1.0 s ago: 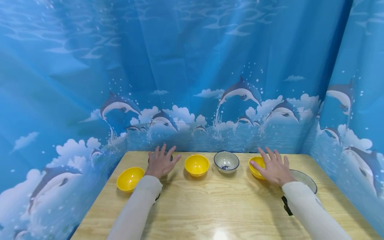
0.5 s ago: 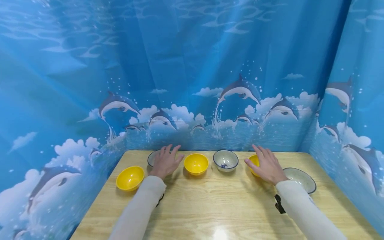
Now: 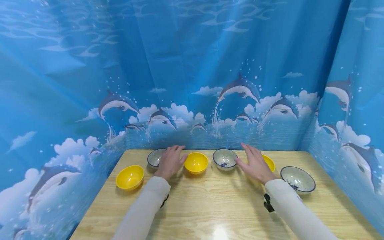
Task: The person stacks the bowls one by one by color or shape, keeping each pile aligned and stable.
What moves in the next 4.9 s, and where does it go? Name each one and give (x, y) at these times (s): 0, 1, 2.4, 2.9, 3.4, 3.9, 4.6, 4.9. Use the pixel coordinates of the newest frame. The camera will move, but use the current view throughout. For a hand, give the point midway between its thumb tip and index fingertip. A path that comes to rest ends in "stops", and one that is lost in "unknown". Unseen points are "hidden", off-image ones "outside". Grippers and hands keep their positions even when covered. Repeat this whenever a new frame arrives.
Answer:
yellow plastic bowl: (196, 163) (196, 163) (196, 163) (197, 164) (198, 167) (198, 170) (201, 175) (202, 177)
left hand: (186, 151) (186, 154) (185, 157) (186, 160) (187, 161) (188, 163) (190, 168) (191, 170)
right hand: (238, 151) (221, 153) (208, 158) (204, 160) (206, 162) (208, 166) (210, 171) (212, 173)

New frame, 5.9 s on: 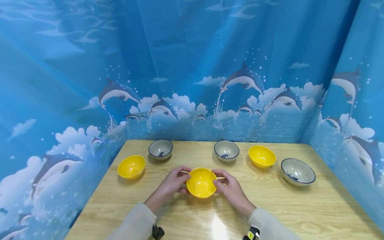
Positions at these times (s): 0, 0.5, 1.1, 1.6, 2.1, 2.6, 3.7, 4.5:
yellow plastic bowl: (202, 183) (199, 189) (197, 196) (194, 199) stops
left hand: (191, 173) (189, 179) (186, 186) (184, 189) (183, 190) (183, 190) (161, 171) (139, 163)
right hand: (212, 175) (210, 182) (207, 188) (204, 191) stops

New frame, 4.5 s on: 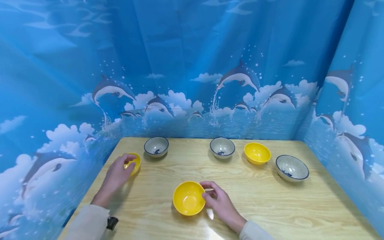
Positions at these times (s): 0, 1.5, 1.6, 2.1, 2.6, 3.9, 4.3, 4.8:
yellow plastic bowl: (189, 198) (189, 198) (189, 198) (189, 198) (189, 198) (189, 199) (191, 202) (193, 206)
yellow plastic bowl: (131, 163) (125, 167) (126, 167) (127, 168) (136, 165) (169, 177) (177, 184) (183, 188)
left hand: (134, 161) (111, 162) (111, 163) (113, 164) (124, 160) (162, 167) (170, 172) (175, 175)

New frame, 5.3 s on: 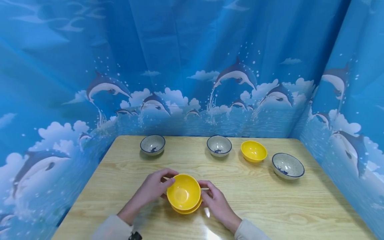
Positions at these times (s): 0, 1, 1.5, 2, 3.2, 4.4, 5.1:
right hand: (197, 187) (198, 185) (197, 185) (197, 185) (201, 183) (239, 150) (253, 145)

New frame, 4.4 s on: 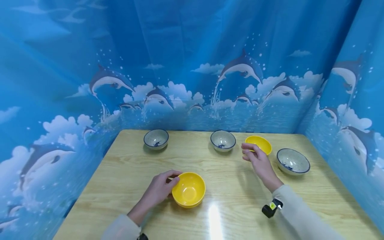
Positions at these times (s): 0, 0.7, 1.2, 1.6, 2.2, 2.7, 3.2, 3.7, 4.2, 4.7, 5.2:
yellow plastic bowl: (259, 145) (259, 145) (256, 147) (256, 147) (255, 146) (254, 146) (254, 147) (252, 148) (251, 147) (240, 148) (230, 152)
right hand: (243, 146) (257, 140) (259, 140) (261, 141) (263, 143) (264, 146) (266, 148) (266, 148) (264, 147) (255, 146) (242, 149)

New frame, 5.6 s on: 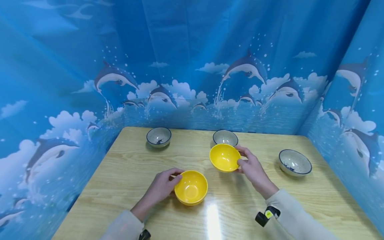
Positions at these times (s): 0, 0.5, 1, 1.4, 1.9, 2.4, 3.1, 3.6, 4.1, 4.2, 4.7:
yellow plastic bowl: (191, 187) (191, 187) (189, 190) (187, 193) (186, 198) (188, 201) hidden hidden hidden hidden hidden
yellow plastic bowl: (226, 158) (213, 165) (204, 172) (199, 177) (196, 180) (193, 183) (191, 184) (191, 185) (191, 185) (191, 185) (183, 185)
left hand: (183, 175) (183, 174) (184, 174) (183, 174) (183, 174) (182, 174) (181, 173) (180, 172) (183, 171) (183, 171) (176, 171)
right hand: (236, 153) (225, 159) (216, 165) (210, 169) (207, 171) (203, 173) (202, 176) (201, 177) (201, 177) (201, 177) (194, 176)

